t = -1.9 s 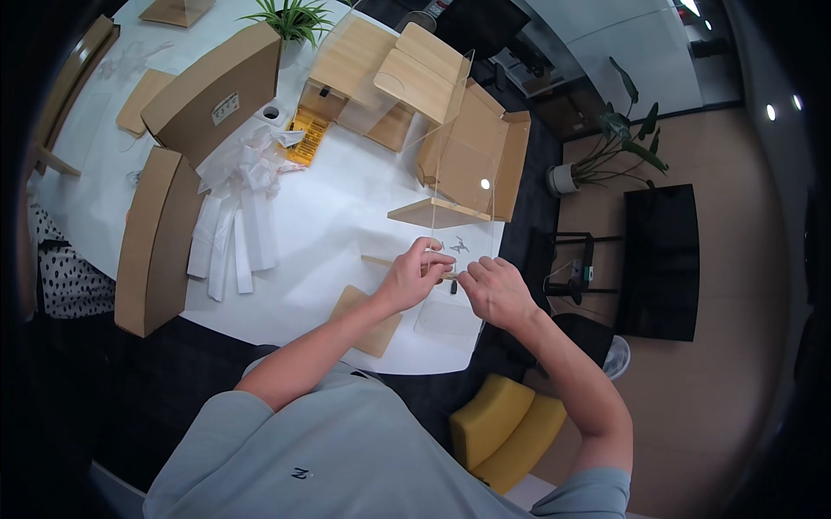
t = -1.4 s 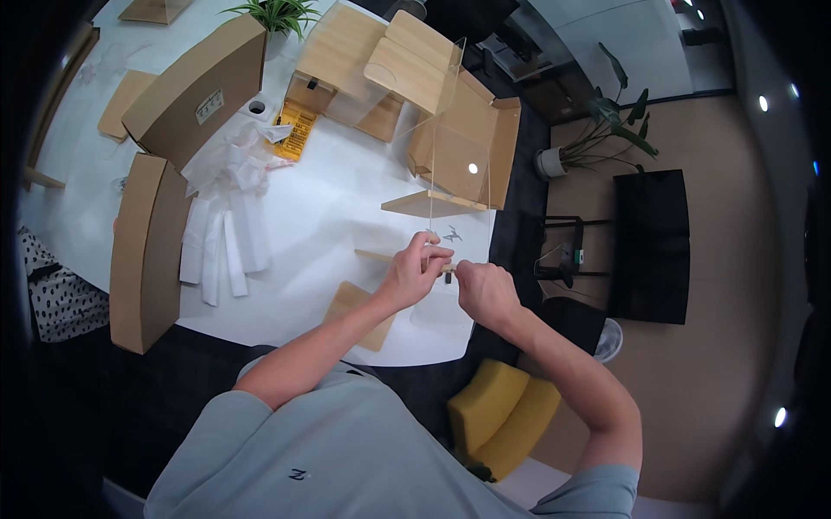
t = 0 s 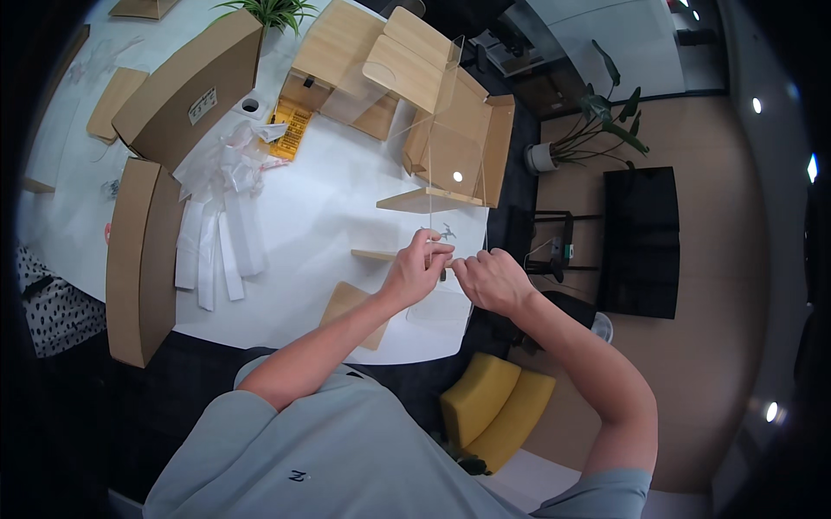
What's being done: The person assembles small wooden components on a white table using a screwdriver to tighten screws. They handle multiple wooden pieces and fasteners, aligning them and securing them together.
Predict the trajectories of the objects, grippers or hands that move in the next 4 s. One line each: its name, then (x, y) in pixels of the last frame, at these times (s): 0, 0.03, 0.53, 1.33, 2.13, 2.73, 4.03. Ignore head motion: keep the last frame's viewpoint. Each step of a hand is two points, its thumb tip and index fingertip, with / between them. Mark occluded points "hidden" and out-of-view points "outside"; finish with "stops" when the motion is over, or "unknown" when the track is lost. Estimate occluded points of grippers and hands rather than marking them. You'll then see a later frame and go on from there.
wood and acrylic shelf assembly: (428, 223) (428, 223) (431, 225) (429, 224) (423, 228) (398, 237) (346, 238)
small metal hex key: hidden hidden (455, 266) (456, 265) (436, 291) (404, 260) (414, 274)
left hand: (442, 253)/(437, 242) (442, 253)/(437, 242) (444, 255)/(438, 243) (441, 256)/(436, 244) (426, 255)/(422, 242) (406, 273)/(401, 258) (303, 243)/(315, 234)
right hand: (464, 275)/(468, 271) (465, 273)/(471, 272) (460, 267)/(459, 273) (464, 258)/(464, 258) (437, 296)/(434, 295) (404, 263)/(405, 264) (402, 254)/(392, 250)

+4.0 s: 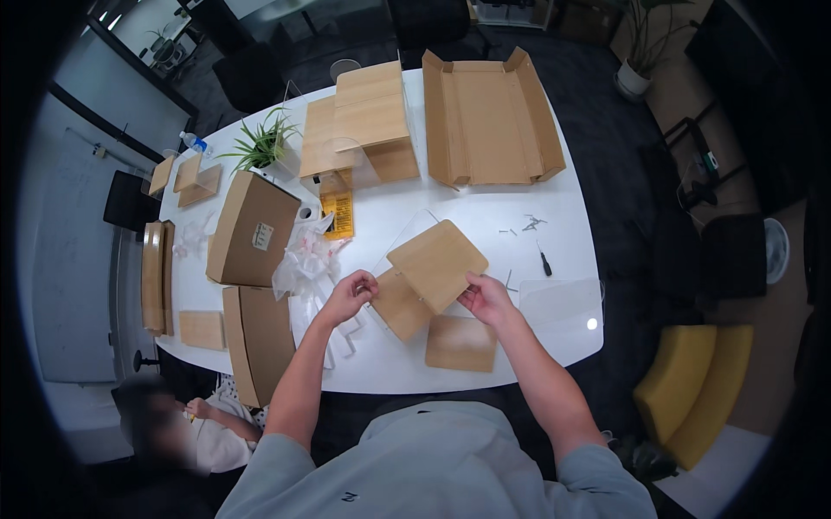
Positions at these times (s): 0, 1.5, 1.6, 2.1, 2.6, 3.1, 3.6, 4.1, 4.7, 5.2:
left hand: (370, 297)/(374, 287) (354, 272)/(356, 254) (353, 275)/(353, 260) (412, 353)/(404, 350) (442, 335)/(426, 327) (415, 291)/(413, 294) (393, 290)/(405, 291) (390, 295)/(398, 293) stops
right hand: (467, 272)/(460, 271) (421, 290)/(416, 295) (429, 295)/(425, 302) (502, 335)/(511, 328) (491, 342)/(497, 339) (588, 305)/(607, 294) (587, 298)/(597, 297) (605, 304)/(603, 302) (592, 313)/(593, 315) (595, 313)/(598, 313)

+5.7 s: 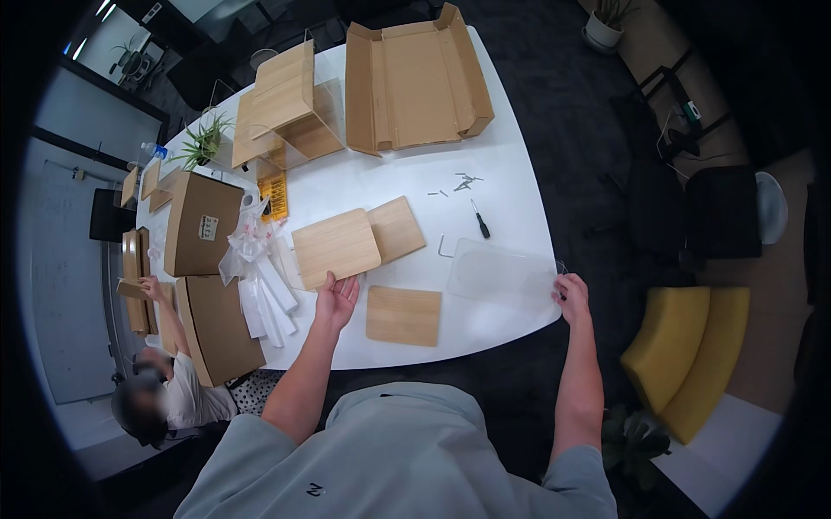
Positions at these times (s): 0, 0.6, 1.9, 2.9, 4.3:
clear acrylic panel: (506, 275) (504, 277) (576, 314) (474, 244) (419, 250)
left hand: (327, 271)/(340, 268) (333, 273)/(342, 271) (495, 289)/(496, 290) (368, 227)/(361, 218) (366, 224)/(361, 218)
right hand: (558, 275)/(561, 280) (557, 276)/(552, 281) (630, 333)/(647, 309) (504, 278)/(503, 268) (420, 311)/(421, 283)

